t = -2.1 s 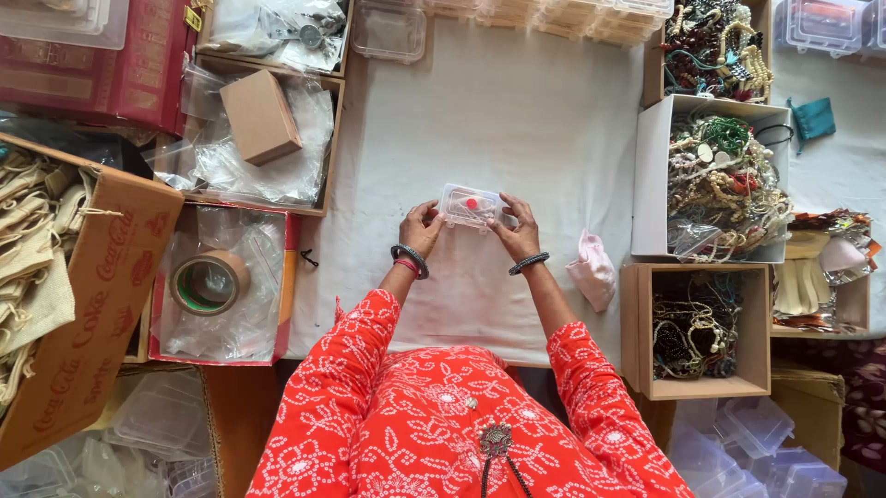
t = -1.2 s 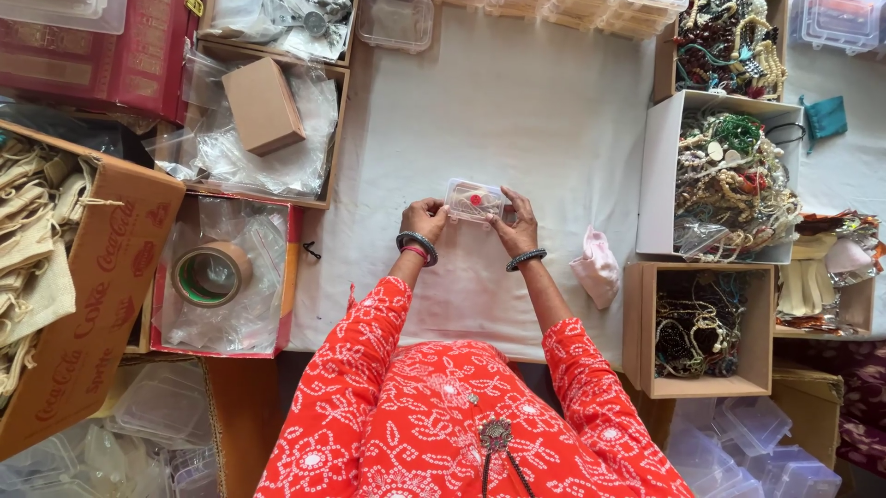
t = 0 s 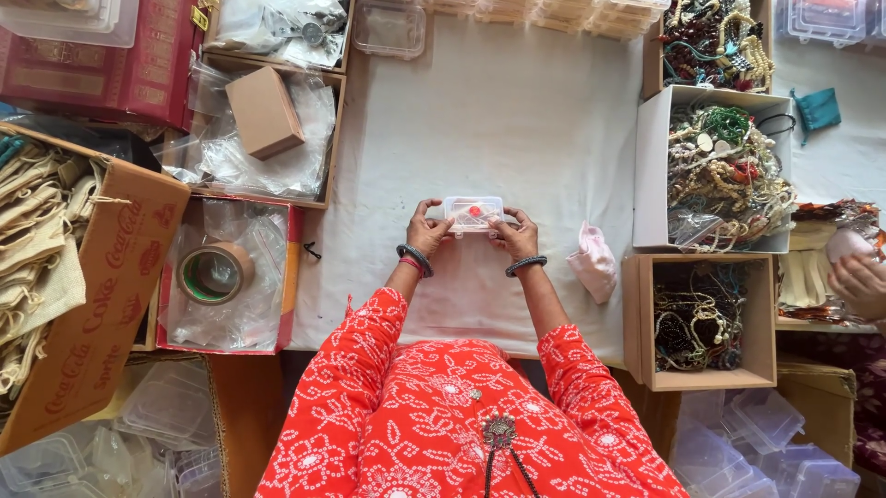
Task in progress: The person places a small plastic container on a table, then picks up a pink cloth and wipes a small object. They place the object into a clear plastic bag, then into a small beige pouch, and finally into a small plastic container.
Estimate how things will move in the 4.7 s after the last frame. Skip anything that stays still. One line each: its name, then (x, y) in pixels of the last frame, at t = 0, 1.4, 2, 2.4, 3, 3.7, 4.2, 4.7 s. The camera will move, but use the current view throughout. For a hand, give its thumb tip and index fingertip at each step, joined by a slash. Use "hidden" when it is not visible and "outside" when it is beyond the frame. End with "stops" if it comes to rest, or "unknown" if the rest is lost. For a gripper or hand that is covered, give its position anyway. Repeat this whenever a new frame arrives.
small clear plastic container with red sticker: (473, 213) (472, 213) (473, 211) (469, 211) (469, 22) outside outside outside
left hand: (452, 218)/(441, 202) (458, 230)/(456, 204) (460, 230)/(455, 201) (416, 226)/(391, 202) (399, 220)/(376, 196) (404, 217)/(381, 193) stops
right hand: (492, 219)/(499, 208) (486, 234)/(501, 204) (494, 225)/(504, 204) (491, 223)/(499, 207) (494, 43)/(500, 28) outside outside outside

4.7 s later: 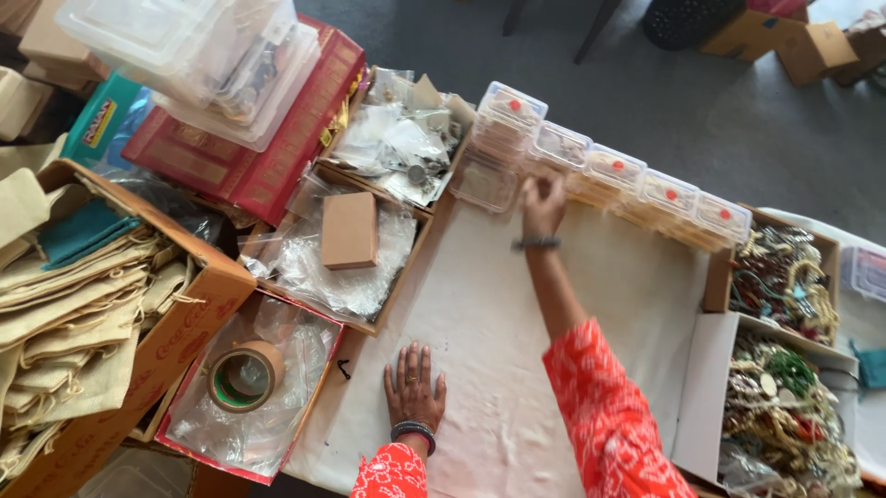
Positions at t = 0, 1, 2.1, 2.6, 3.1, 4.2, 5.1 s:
pink cloth: hidden (624, 458) (644, 492) (644, 492) (644, 492) (644, 492) (584, 426)
cream beaded necklace: hidden hidden outside outside outside outside (525, 381)
left hand: (441, 376)/(425, 347) (459, 411)/(463, 408) (459, 429)/(465, 422) (464, 436)/(469, 428) (464, 436)/(470, 427) (469, 425)/(475, 418) (499, 450)/(496, 415)
right hand: (532, 181)/(537, 177) (607, 472)/(635, 455) outside outside outside outside (573, 444)/(579, 426)

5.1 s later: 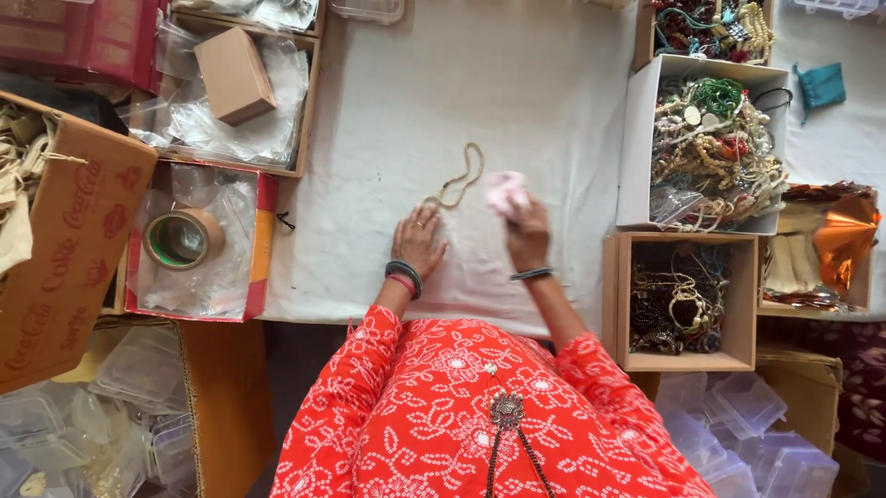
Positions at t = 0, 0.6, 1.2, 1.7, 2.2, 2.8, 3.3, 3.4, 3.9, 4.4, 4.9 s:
pink cloth: (507, 192) (474, 171) (454, 187) (545, 141) (539, 183) (537, 185) (463, 180) (504, 158) (468, 179) (446, 210) (542, 181)
cream beaded necklace: (460, 177) (457, 193) (481, 172) (472, 190) (496, 166) (460, 184) (451, 194) (459, 198) (454, 197) (482, 186) (470, 200)
left hand: (444, 241)/(437, 213) (436, 252)/(441, 225) (435, 253)/(440, 228) (437, 248)/(439, 229) (480, 198)/(476, 189) (432, 233)/(425, 210) (435, 249)/(434, 220) (435, 250)/(434, 220) (435, 249)/(436, 221) (438, 249)/(438, 222) (432, 235)/(432, 227)
right hand: (506, 216)/(507, 197) (497, 194)/(489, 182) (475, 192)/(452, 181) (549, 170)/(538, 145) (540, 212)/(536, 187) (538, 211)/(534, 187) (485, 192)/(460, 173) (517, 179)/(505, 156) (483, 192)/(469, 180) (460, 221)/(450, 204) (547, 206)/(540, 180)

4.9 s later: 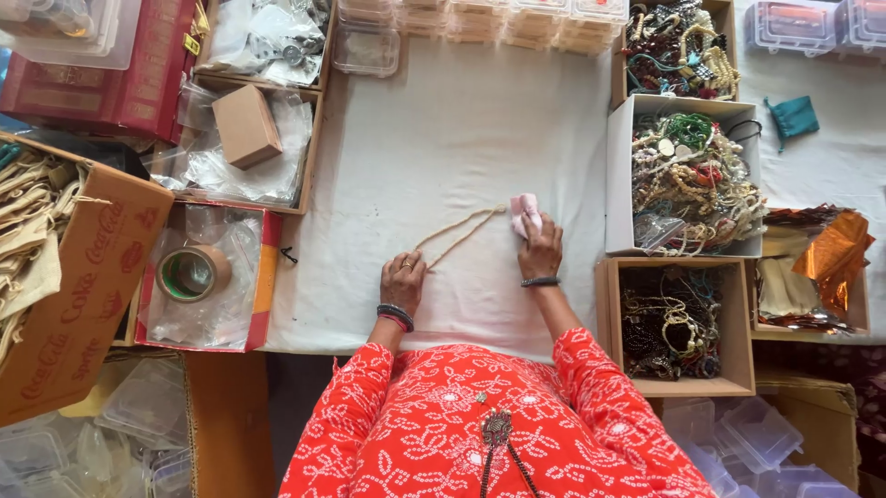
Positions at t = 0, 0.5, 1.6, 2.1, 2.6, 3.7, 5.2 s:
pink cloth: (525, 213) (529, 216) (491, 200) (510, 182) (539, 193) (535, 216) (539, 210)
cream beaded necklace: (458, 234) (468, 221) (463, 232) (470, 230) (476, 228) (484, 202) (481, 224)
left hand: (424, 268)/(423, 261) (470, 219)/(464, 217) (447, 290)/(445, 259) (448, 289)/(446, 257) (448, 289)/(445, 259) (456, 249)/(456, 247) (445, 254)/(443, 249)
right hand: (532, 237)/(524, 213) (533, 240)/(526, 215) (503, 220)/(498, 205) (512, 198)/(509, 185) (542, 217)/(534, 195) (533, 240)/(530, 220) (527, 246)/(530, 219)

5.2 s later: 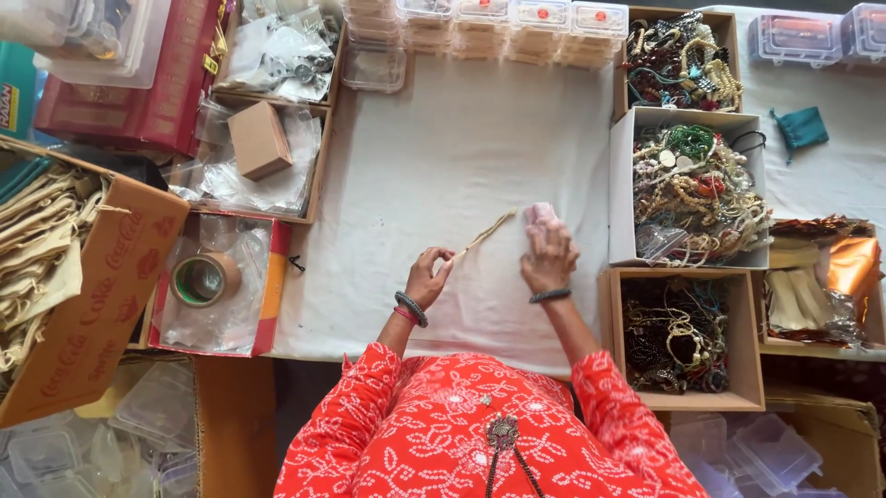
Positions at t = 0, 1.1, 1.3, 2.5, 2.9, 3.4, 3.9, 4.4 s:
pink cloth: (541, 219) (553, 236) (553, 236) (499, 276) (529, 283) stops
cream beaded necklace: (485, 232) (484, 261) (485, 259) (444, 225) (460, 221) (453, 232) (478, 244) (459, 243)
left hand: (450, 262)/(448, 258) (461, 259)/(455, 226) (485, 264)/(490, 259) (431, 204)/(439, 198) (455, 225)/(464, 223) (396, 207)/(415, 202) (472, 251)/(482, 259) (422, 221)/(435, 220)
right hand: (530, 255)/(532, 228) (489, 261)/(486, 258) (490, 258)/(489, 255) (487, 272)/(494, 269) (466, 243)/(469, 210) (486, 259)/(487, 254) (481, 236)/(482, 230) (484, 260)/(487, 254)

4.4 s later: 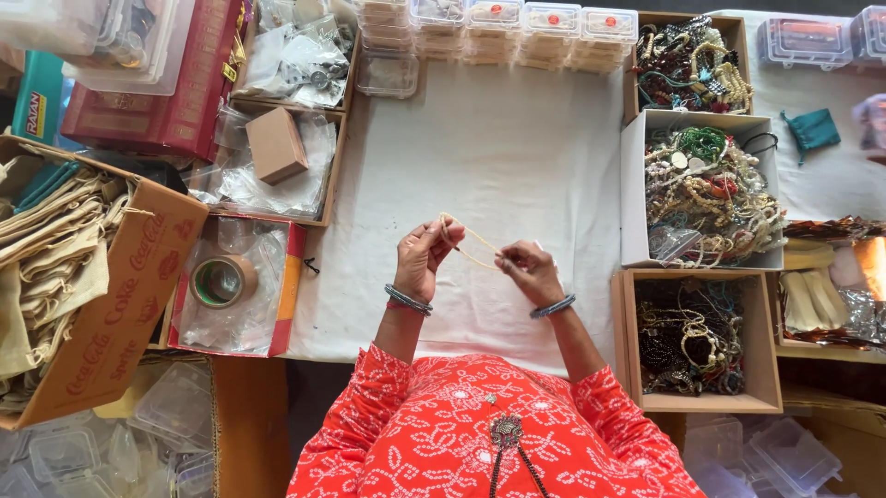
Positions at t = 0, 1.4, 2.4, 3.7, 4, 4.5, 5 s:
left hand: (435, 222)/(447, 221) (444, 228)/(453, 229) (441, 230)/(452, 237) (477, 253)/(479, 254) (466, 248)/(469, 244) (455, 233)/(460, 226) (469, 254)/(467, 243)
right hand: (496, 261)/(498, 255) (489, 256)/(488, 253) (494, 256)/(489, 255) (485, 249)/(479, 240) (477, 253)/(475, 240) (481, 233)/(482, 229) (493, 236)/(502, 229)

